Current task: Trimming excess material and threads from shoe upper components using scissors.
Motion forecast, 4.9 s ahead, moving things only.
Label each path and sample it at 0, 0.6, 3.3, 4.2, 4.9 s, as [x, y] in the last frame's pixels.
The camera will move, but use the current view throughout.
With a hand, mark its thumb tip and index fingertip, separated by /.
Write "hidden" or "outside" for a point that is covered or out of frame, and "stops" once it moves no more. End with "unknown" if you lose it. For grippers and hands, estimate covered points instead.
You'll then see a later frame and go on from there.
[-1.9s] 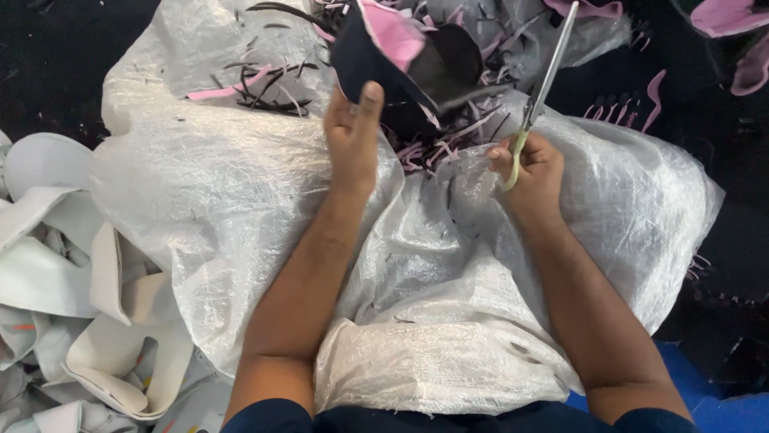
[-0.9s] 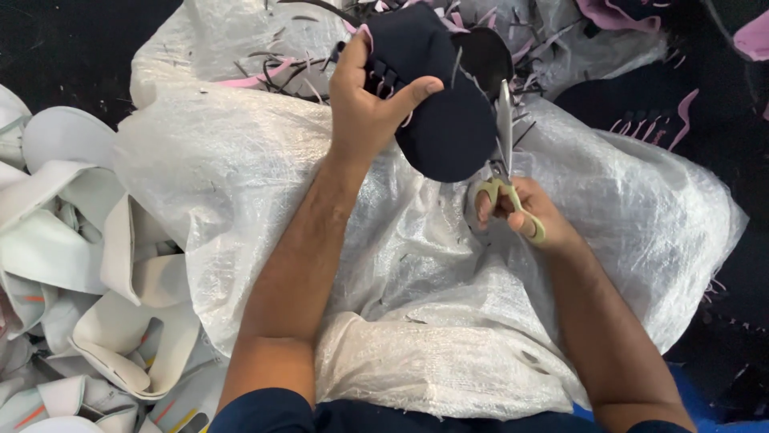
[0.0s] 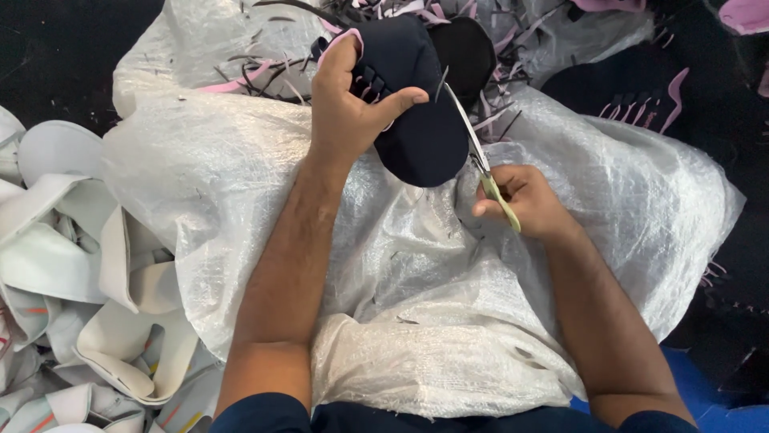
scissors with pale green handles: [481, 162] [483, 141] [476, 132] stops
navy shoe upper with pink lining and laces: [463, 54] [463, 54] [463, 54] [446, 76] [451, 73]
left hand: [427, 102]/[380, 46] [421, 79]/[382, 42] unknown
right hand: [476, 214]/[485, 206] [468, 185]/[483, 190] [454, 175]/[479, 180] [462, 171]/[482, 170] [461, 177]/[481, 171]

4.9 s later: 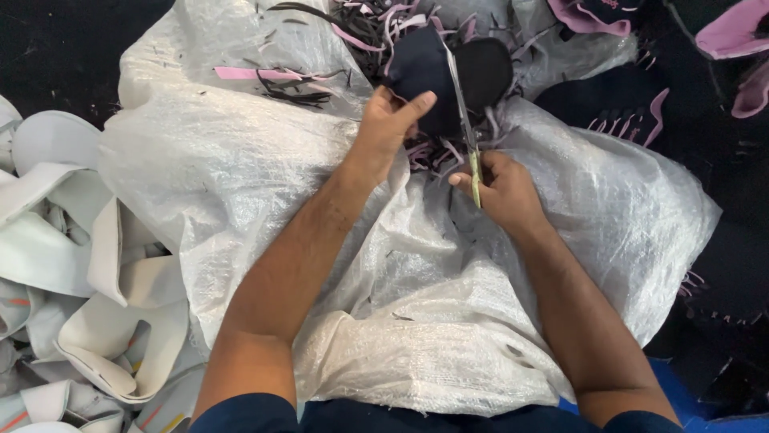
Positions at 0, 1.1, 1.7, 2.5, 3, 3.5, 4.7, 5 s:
scissors with pale green handles: [467, 132] [467, 146] [468, 152] [481, 145] [486, 141] [481, 151] [482, 142] [489, 146]
navy shoe upper with pink lining and laces: [445, 77] [439, 61] [444, 67] [458, 75] [469, 78] [472, 78] [462, 62] [479, 74]
left hand: [428, 97]/[421, 90] [395, 71]/[393, 73] [396, 72]/[396, 74] [431, 97]/[428, 81] [442, 109]/[439, 91] [436, 99]/[438, 81] [447, 109]/[446, 73] [452, 124]/[454, 90]
right hand: [450, 179]/[469, 175] [452, 191]/[477, 191] [453, 197]/[482, 191] [460, 185]/[484, 185] [465, 181]/[488, 184] [457, 189]/[483, 180] [459, 184]/[480, 182] [464, 184]/[485, 186]

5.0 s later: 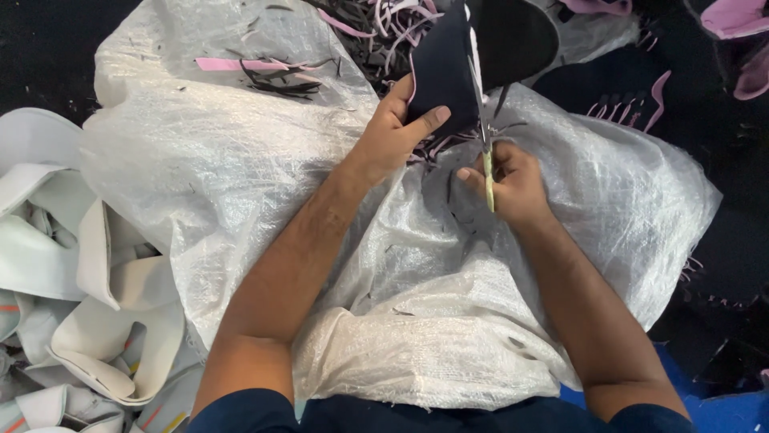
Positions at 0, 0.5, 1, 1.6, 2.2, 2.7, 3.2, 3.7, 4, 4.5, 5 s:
scissors with pale green handles: [484, 135] [471, 138] [482, 131] [489, 125] [482, 129] [496, 125] [513, 116] [504, 124] [500, 119] [495, 125] [484, 158]
navy shoe upper with pink lining and laces: [473, 60] [453, 44] [468, 60] [473, 68] [461, 55] [482, 73] [456, 56] [439, 65] [415, 50] [435, 50] [475, 69]
left hand: [446, 113]/[448, 77] [424, 85]/[431, 74] [433, 92]/[443, 76] [452, 116]/[453, 80] [446, 106]/[446, 79] [458, 124]/[461, 88] [394, 70]/[422, 63] [336, 55]/[392, 66] [419, 94]/[410, 57] [414, 95]/[413, 70] [427, 109]/[412, 119]
right hand: [459, 174]/[481, 175] [451, 185]/[477, 177] [460, 168]/[479, 172] [462, 166]/[480, 168] [457, 175]/[476, 170] [464, 162]/[485, 157] [480, 150]/[487, 159] [472, 156]/[483, 162] [472, 153]/[483, 162] [470, 158]/[482, 167] [451, 170]/[489, 169]

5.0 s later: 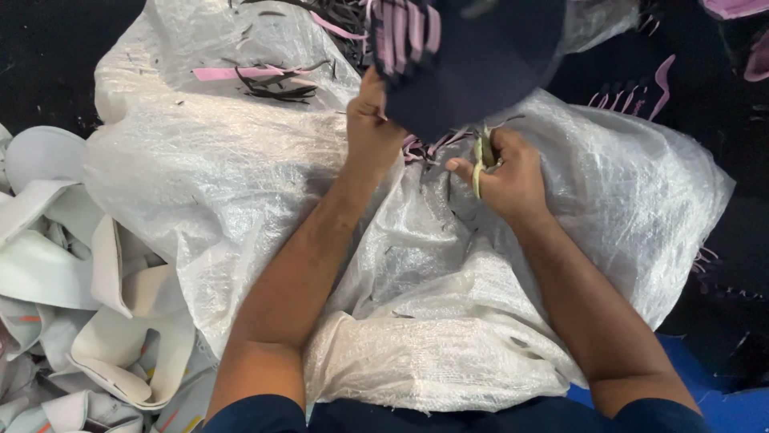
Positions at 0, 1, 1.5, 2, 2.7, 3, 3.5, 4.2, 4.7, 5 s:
scissors with pale green handles: [482, 150] [592, 95] [576, 89] [602, 97] [587, 91] [574, 86] [548, 88] [538, 87] [464, 135] [475, 125]
navy shoe upper with pink lining and laces: [466, 60] [505, 68] [488, 87] [496, 104] [494, 92] [483, 89] [467, 98] [435, 64] [375, 44] [392, 50]
left hand: [419, 104]/[405, 115] [405, 91]/[455, 129] [406, 83]/[451, 93] [473, 166]/[432, 161] [461, 154]/[447, 132] [452, 138]/[442, 126] [455, 131]/[446, 91] [435, 103]/[434, 89] [386, 72]/[382, 56] [405, 77]/[405, 59]
right hand: [448, 164]/[487, 161] [548, 119]/[529, 108] [516, 121]/[521, 132] [537, 124]/[538, 123] [531, 122]/[539, 121] [518, 120]/[522, 115] [500, 125]/[500, 119] [505, 125]/[501, 127] [450, 187]/[458, 166] [460, 184]/[464, 164]

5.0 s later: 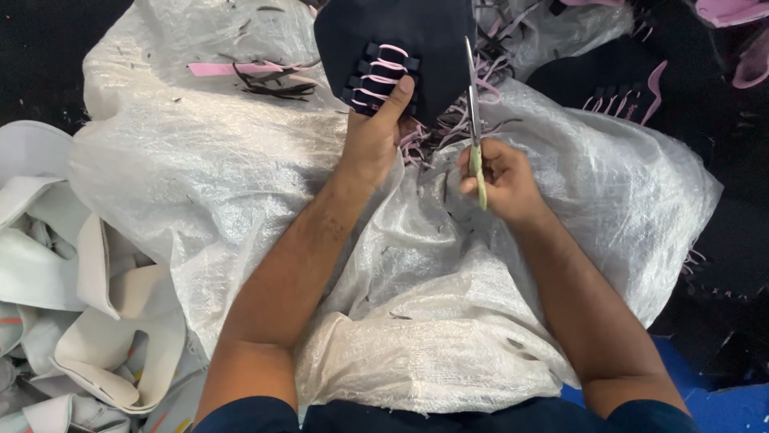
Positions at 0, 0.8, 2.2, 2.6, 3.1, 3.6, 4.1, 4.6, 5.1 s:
scissors with pale green handles: [475, 130] [492, 119] [507, 135] [492, 144] [496, 148] [505, 143] [497, 156] [498, 169] [494, 164]
navy shoe upper with pink lining and laces: [394, 54] [424, 63] [431, 78] [419, 77] [419, 95] [424, 98] [416, 115] [416, 123] [412, 113]
left hand: [406, 81]/[406, 63] [432, 104]/[434, 87] [356, 75]/[392, 60] [347, 57]/[384, 53] [364, 64]/[372, 74] [380, 66]/[385, 73] [374, 67]/[379, 82] [391, 77]/[392, 78] [397, 79]/[391, 73]
right hand: [459, 188]/[463, 169] [471, 165]/[469, 159] [514, 199]/[481, 191] [475, 190]/[479, 198] [489, 202]/[482, 202] [500, 197]/[486, 197] [511, 213]/[484, 212] [513, 227]/[503, 218] [491, 205]/[503, 208]

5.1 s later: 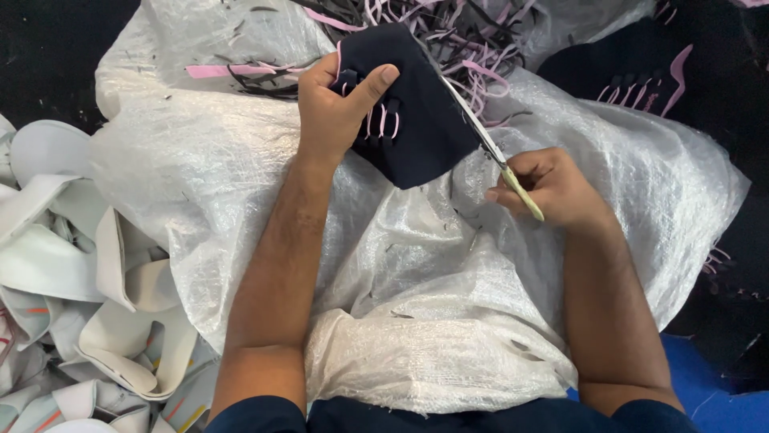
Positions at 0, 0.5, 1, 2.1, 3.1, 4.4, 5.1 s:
scissors with pale green handles: [496, 156] [492, 147] [488, 151] [510, 120] [505, 135] [529, 112] [519, 116]
navy shoe upper with pink lining and laces: [406, 106] [399, 93] [401, 92] [411, 84] [434, 61] [440, 65] [442, 63]
left hand: [389, 71]/[385, 64] [421, 99]/[410, 71] [426, 111]/[419, 85] [420, 98]/[405, 65] [420, 113]/[416, 88] [431, 121]/[432, 97] [431, 121]/[433, 102]
right hand: [493, 200]/[507, 202] [484, 197]/[522, 176] [480, 210]/[507, 192] [484, 160]/[496, 172] [500, 194]/[475, 181] [533, 167]/[501, 166] [497, 158]/[499, 172]

